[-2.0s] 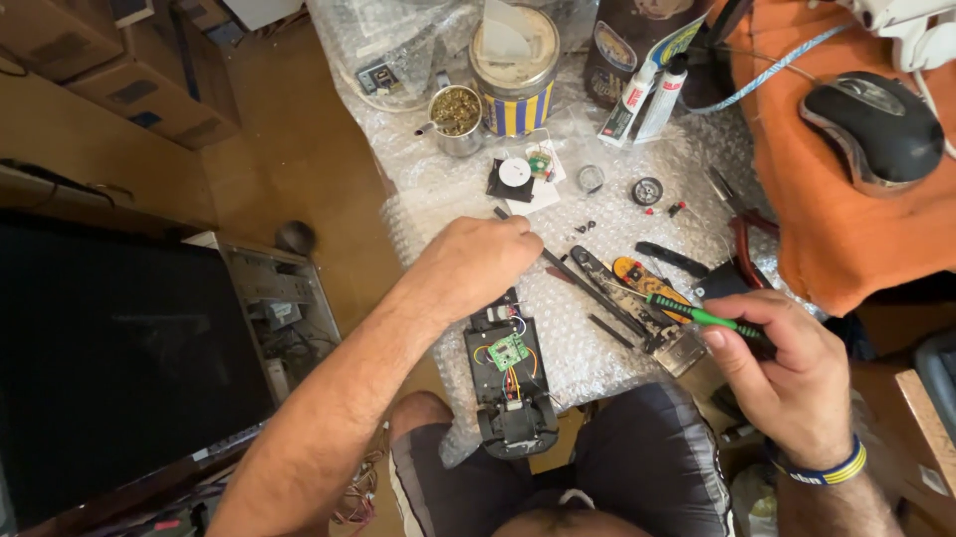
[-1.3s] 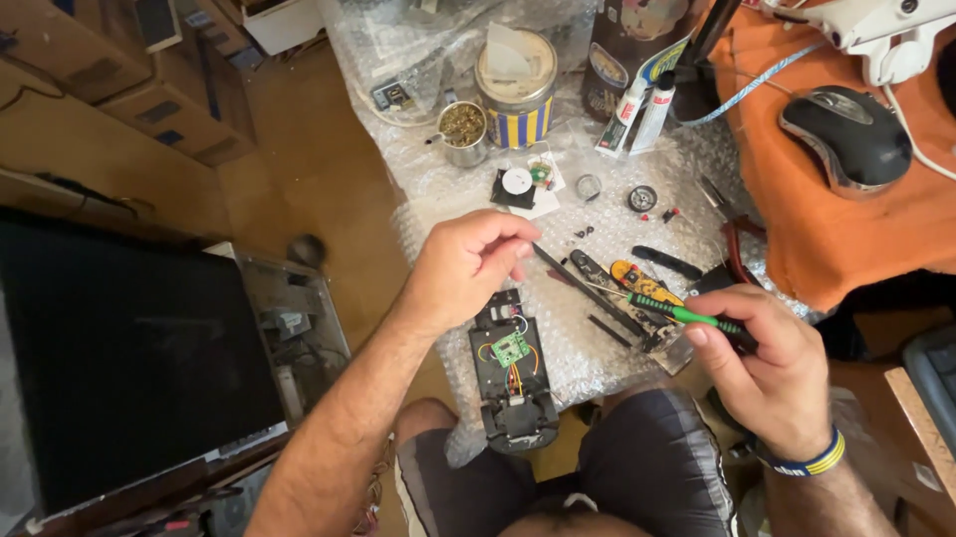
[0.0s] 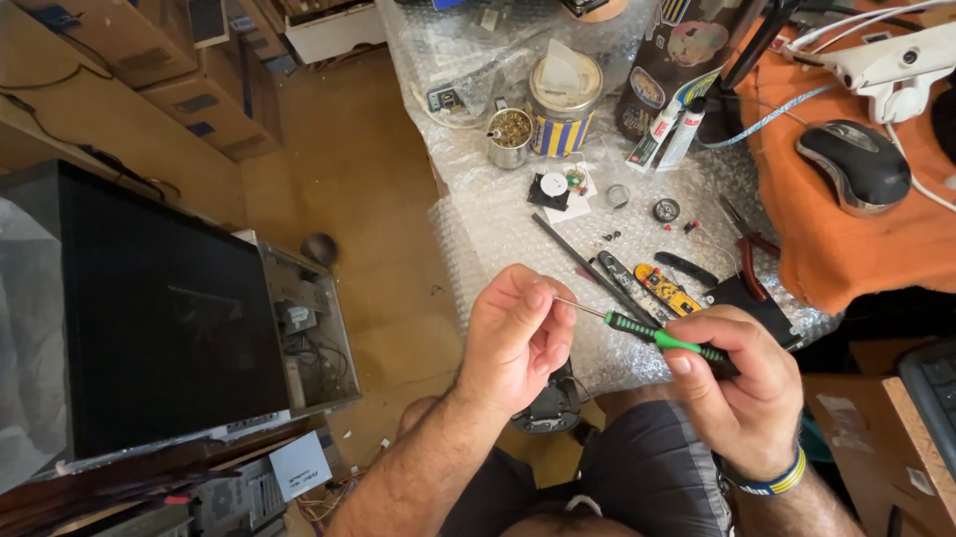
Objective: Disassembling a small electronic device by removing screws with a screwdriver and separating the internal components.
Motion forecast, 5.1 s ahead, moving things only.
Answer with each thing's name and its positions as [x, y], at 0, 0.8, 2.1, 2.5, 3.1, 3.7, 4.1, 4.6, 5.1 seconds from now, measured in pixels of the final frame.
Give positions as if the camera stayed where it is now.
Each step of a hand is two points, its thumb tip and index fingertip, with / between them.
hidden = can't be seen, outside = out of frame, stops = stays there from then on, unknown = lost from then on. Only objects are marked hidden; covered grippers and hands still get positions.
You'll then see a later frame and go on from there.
green and black screwdriver: [662, 337] [668, 336] hidden hidden [711, 364] [610, 496] [620, 495] [643, 446] [662, 409]
tiny screw: [554, 298] [569, 311] hidden hidden hidden [464, 465] [484, 456] [512, 428] [537, 381]
left hand: [543, 292]/[543, 307] [562, 310]/[560, 306] outside [363, 536]/[365, 516] outside [446, 466]/[471, 460] [465, 450]/[485, 448] [497, 424]/[507, 422] [526, 376]/[544, 376]

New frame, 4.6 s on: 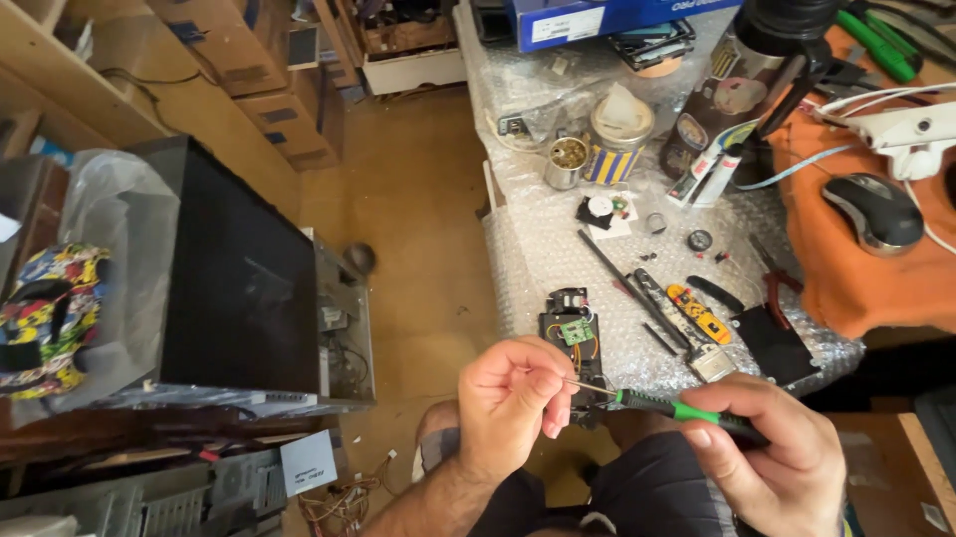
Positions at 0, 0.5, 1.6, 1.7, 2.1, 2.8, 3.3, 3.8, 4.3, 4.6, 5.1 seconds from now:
green and black screwdriver: [678, 410] [696, 384] [745, 345] [749, 346] [770, 359] [798, 377] [792, 377] [773, 379] [738, 396] [714, 417] [701, 394]
black toy car chassis with circuit board: [575, 340] [575, 340] [575, 340] [575, 340] [621, 340] [629, 355] [624, 360] [563, 383] [552, 425] [549, 436] [555, 410]
tiny screw: [566, 379] [588, 349] [651, 313] [654, 311] [673, 321] [699, 334] [686, 334] [666, 339] [623, 359] [592, 390] [592, 366]
left hand: [555, 372]/[561, 375] [579, 342]/[593, 347] [557, 328]/[526, 303] [570, 346]/[525, 313] [599, 343]/[547, 313] [615, 337]/[544, 307] [608, 351]/[542, 317] [525, 340]/[531, 339] [565, 381]/[545, 362] [583, 400]/[554, 358] [607, 392]/[569, 343]
right hand: [689, 432]/[690, 401] [707, 408]/[711, 377] [758, 358]/[757, 342] [760, 358]/[760, 343] [783, 372]/[783, 355] [810, 389]/[810, 373] [803, 389]/[803, 374] [786, 392]/[788, 373] [749, 410]/[754, 390] [728, 442]/[730, 409] [712, 417]/[716, 385]

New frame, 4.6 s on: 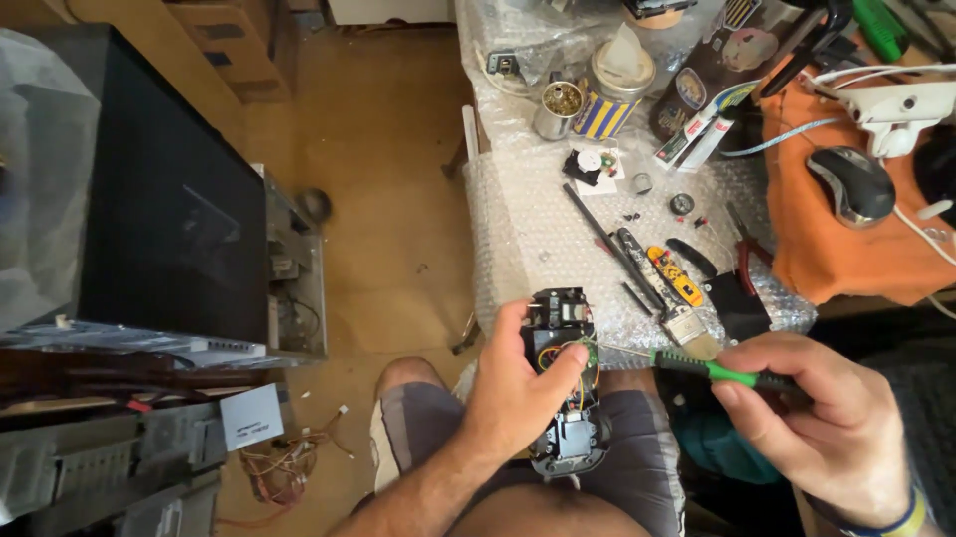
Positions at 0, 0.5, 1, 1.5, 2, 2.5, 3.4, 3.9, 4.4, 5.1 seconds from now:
green and black screwdriver: [713, 368] [706, 345] [700, 344] [697, 344] [689, 351] [694, 358] [707, 364] stops
black toy car chassis with circuit board: [565, 380] [583, 365] [584, 362] [589, 363] [590, 345] [592, 337] [599, 333] stops
tiny screw: [589, 340] [592, 315] [591, 315] [591, 318] hidden hidden hidden hidden hidden hidden
left hand: [578, 350]/[546, 308] [604, 342]/[563, 293] [606, 341]/[567, 291] [614, 345]/[571, 292] [605, 335]/[572, 291] [603, 331]/[577, 290] [604, 333]/[582, 291] stops
right hand: [725, 393]/[730, 361] [716, 367]/[723, 336] [710, 369]/[716, 336] [707, 371]/[714, 336] [693, 377]/[708, 342] [699, 388]/[714, 349] [706, 386]/[729, 355] [712, 390]/[744, 371] [716, 394]/[747, 365] [713, 393]/[744, 359]

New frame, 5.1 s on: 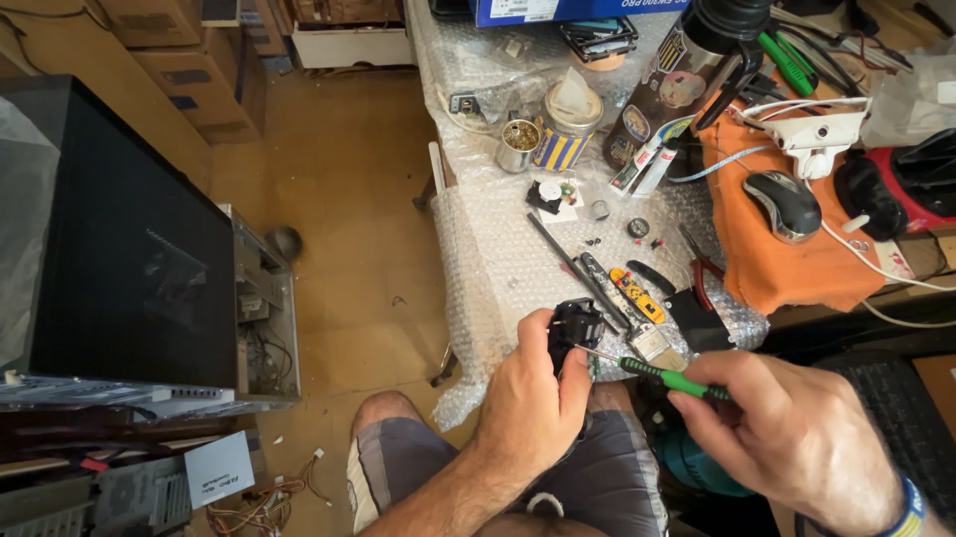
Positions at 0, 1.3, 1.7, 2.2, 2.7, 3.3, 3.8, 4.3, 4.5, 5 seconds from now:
green and black screwdriver: [668, 377] [665, 379] [662, 385] [663, 383] [663, 387] [665, 387] [653, 391] [696, 379] [709, 410] [708, 452]
black toy car chassis with circuit board: [572, 352] [569, 354] [573, 358] [572, 358] [573, 358] [573, 358] [558, 348] [562, 420] [552, 391] [574, 397]
left hand: [578, 356]/[553, 317] [575, 358]/[551, 316] [578, 362]/[555, 323] [575, 361]/[552, 322] [576, 361]/[553, 322] [576, 363]/[554, 323] [559, 361]/[534, 316] [558, 365]/[534, 349] [571, 385]/[541, 353] [603, 397]/[561, 357]
right hand: [675, 404]/[699, 369] [673, 406]/[694, 372] [670, 408]/[699, 385] [667, 410]/[698, 380] [663, 416]/[697, 375] [669, 412]/[709, 390] [660, 413]/[709, 422] [714, 413]/[720, 374] [730, 438]/[733, 409] [729, 471]/[715, 436]

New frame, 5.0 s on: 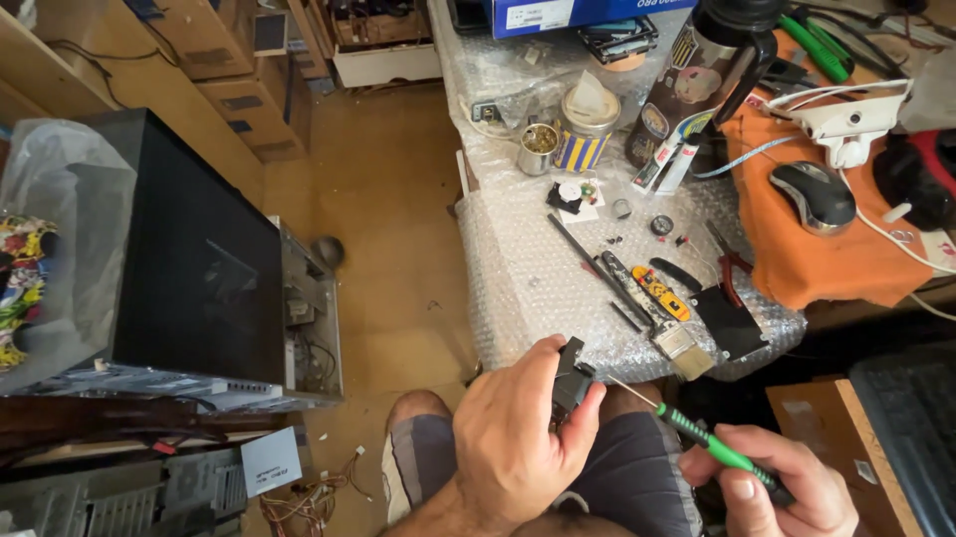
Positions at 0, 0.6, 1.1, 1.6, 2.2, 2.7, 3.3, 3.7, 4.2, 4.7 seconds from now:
green and black screwdriver: [713, 445] [706, 446] [700, 440] [693, 442] [678, 406] [653, 415] [655, 430] [653, 416] [679, 391] [649, 297]
black toy car chassis with circuit board: [569, 385] [577, 391] [586, 388] [585, 387] [594, 341] [609, 322] [618, 315] [618, 312] [617, 318] [596, 275]
left hand: [597, 386]/[556, 347] [609, 390]/[570, 351] [613, 390]/[573, 352] [612, 389]/[572, 359] [616, 352]/[596, 325] [625, 349]/[602, 333] [639, 350]/[633, 321] [644, 352]/[639, 325] [634, 341]/[621, 313] [615, 289]/[599, 251]
right hand: [733, 464]/[721, 430] [727, 466]/[715, 430] [737, 459]/[697, 435] [714, 456]/[702, 428] [676, 426]/[690, 400] [657, 426]/[651, 411] [645, 440]/[649, 426] [659, 427]/[649, 416] [648, 392]/[655, 364] [617, 292]/[618, 270]

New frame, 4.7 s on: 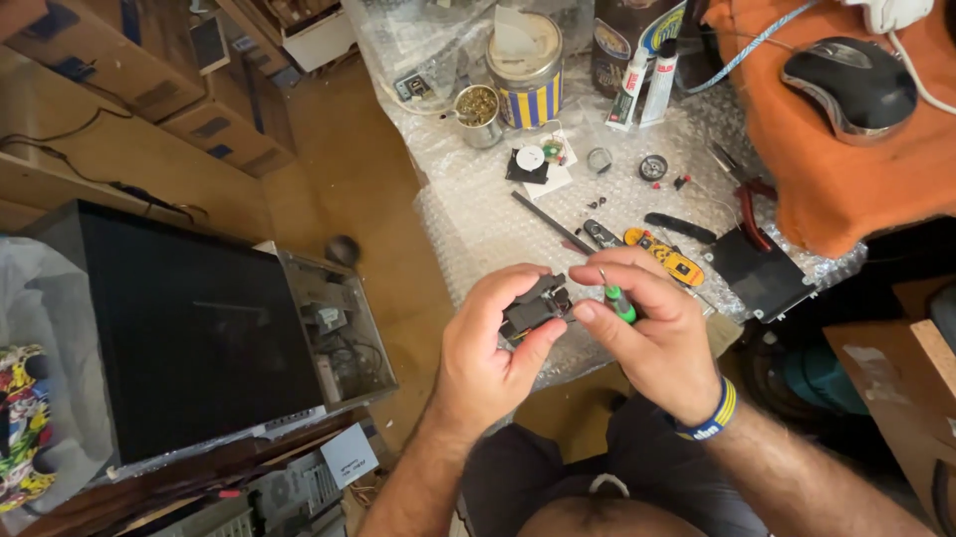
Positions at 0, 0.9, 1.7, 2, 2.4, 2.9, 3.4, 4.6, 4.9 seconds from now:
green and black screwdriver: [620, 304] [603, 296] [608, 311] [607, 312] [626, 311] [657, 317] hidden hidden hidden
black toy car chassis with circuit board: [535, 309] [539, 314] [544, 321] [543, 322] [508, 338] [504, 471] [531, 511] [542, 528] [544, 526]
left hand: [562, 321]/[533, 277] [561, 324]/[545, 278] [563, 332]/[546, 292] [562, 335]/[547, 295] [519, 356]/[509, 299] [484, 411]/[528, 347] [546, 427]/[571, 383] [562, 440]/[589, 408] [563, 436]/[590, 412]
right hand: [579, 306]/[577, 276] [561, 319]/[556, 279] [569, 324]/[563, 289] [567, 327]/[562, 292] [601, 330]/[585, 267] [656, 346]/[625, 297] [648, 387]/[608, 344] [601, 473]/[649, 406] [601, 469]/[646, 407]

